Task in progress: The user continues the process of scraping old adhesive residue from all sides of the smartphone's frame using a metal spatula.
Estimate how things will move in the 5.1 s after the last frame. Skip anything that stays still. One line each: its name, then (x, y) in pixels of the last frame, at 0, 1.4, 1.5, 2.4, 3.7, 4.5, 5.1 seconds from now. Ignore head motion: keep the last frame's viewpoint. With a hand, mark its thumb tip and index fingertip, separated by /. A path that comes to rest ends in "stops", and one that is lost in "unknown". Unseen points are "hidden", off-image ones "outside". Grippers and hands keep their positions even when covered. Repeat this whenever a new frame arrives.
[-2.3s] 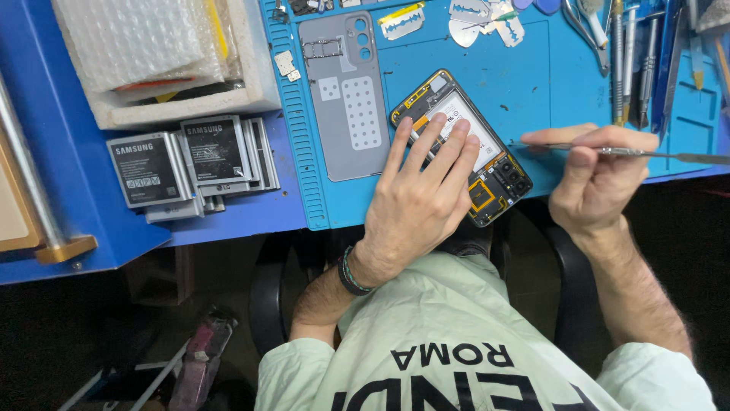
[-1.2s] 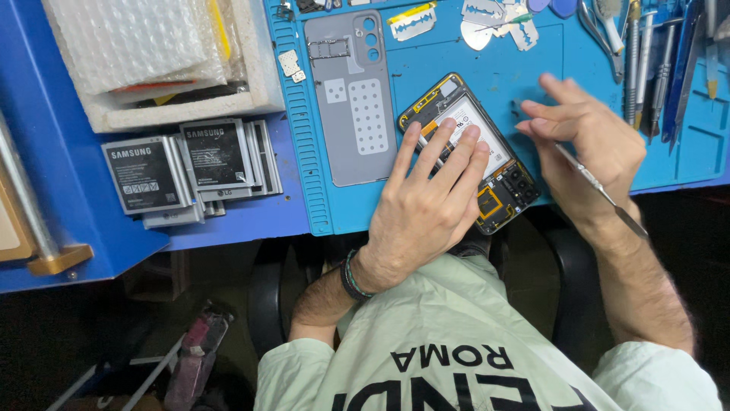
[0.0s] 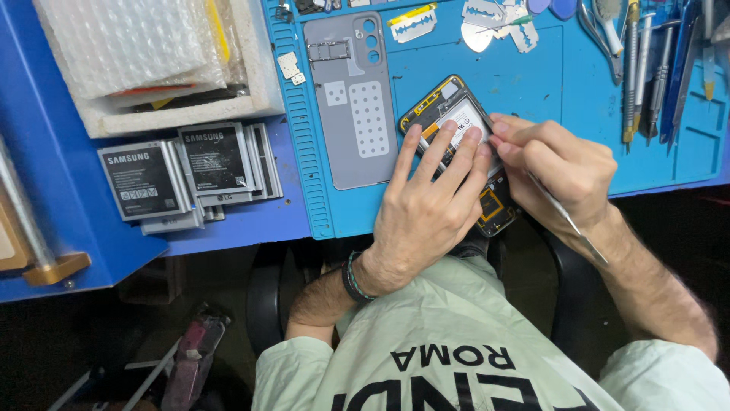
thin metal spatula: (547, 196) (554, 191) (542, 182) (541, 182) (549, 198) (539, 185) (543, 186)
right hand: (501, 142)/(504, 156) (500, 138)/(512, 162) (487, 130)/(504, 151) (490, 131)/(503, 150) (499, 140)/(509, 171) (490, 127)/(499, 149) (494, 135)/(504, 153)

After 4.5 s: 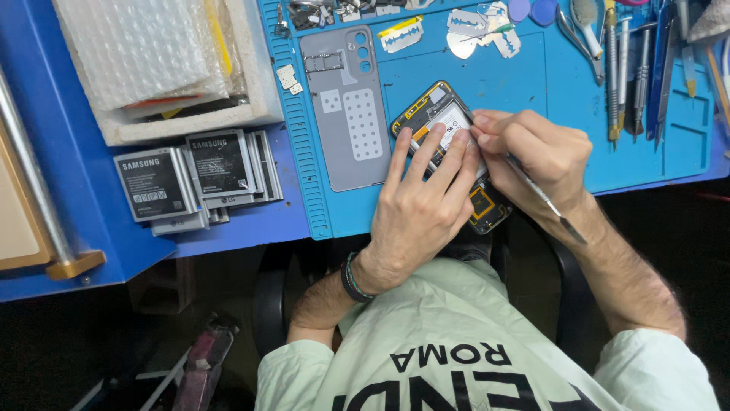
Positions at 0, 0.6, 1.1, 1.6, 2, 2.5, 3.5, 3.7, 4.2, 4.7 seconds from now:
thin metal spatula: (528, 182) (531, 183) (524, 177) (523, 173) (527, 181) (529, 180) (534, 175) (526, 169) (523, 162) (515, 166)
right hand: (479, 128)/(488, 148) (483, 135)/(493, 152) (473, 127)/(488, 143) (475, 122)/(487, 142) (482, 129)/(491, 147) (485, 130)/(493, 147) (485, 129)/(492, 146) (483, 122)/(483, 137) (475, 116)/(481, 131) (471, 115)/(481, 133)

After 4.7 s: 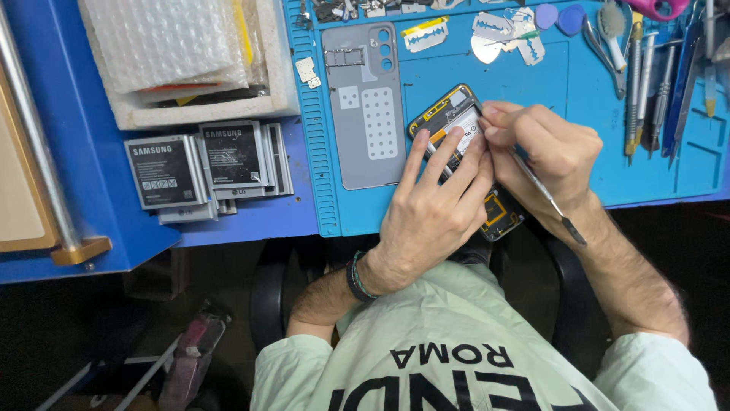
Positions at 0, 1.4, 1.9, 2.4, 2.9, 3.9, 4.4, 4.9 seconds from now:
thin metal spatula: (532, 176) (537, 171) (548, 106) (519, 125) (599, 104) (549, 183) (538, 186) (545, 196)
right hand: (490, 122)/(499, 140) (487, 122)/(494, 134) (494, 103)/(485, 80) (507, 109)/(502, 98) (572, 89)/(561, 138) (494, 138)/(505, 145) (491, 132)/(501, 147) (498, 142)/(508, 159)

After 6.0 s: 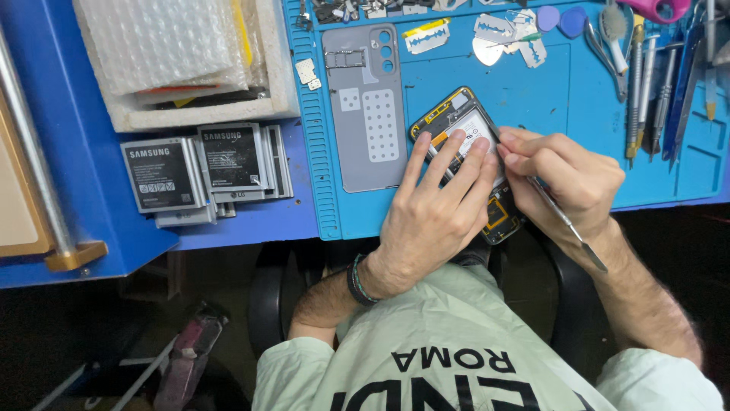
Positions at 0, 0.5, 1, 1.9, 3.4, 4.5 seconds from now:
thin metal spatula: (550, 202) (552, 211) (552, 201) (541, 188) (549, 195) (533, 182)
right hand: (506, 150)/(517, 169) (505, 156)/(518, 178) (504, 149)/(516, 166) (494, 141)/(507, 158) (503, 145)/(512, 164) (490, 135)/(501, 149)

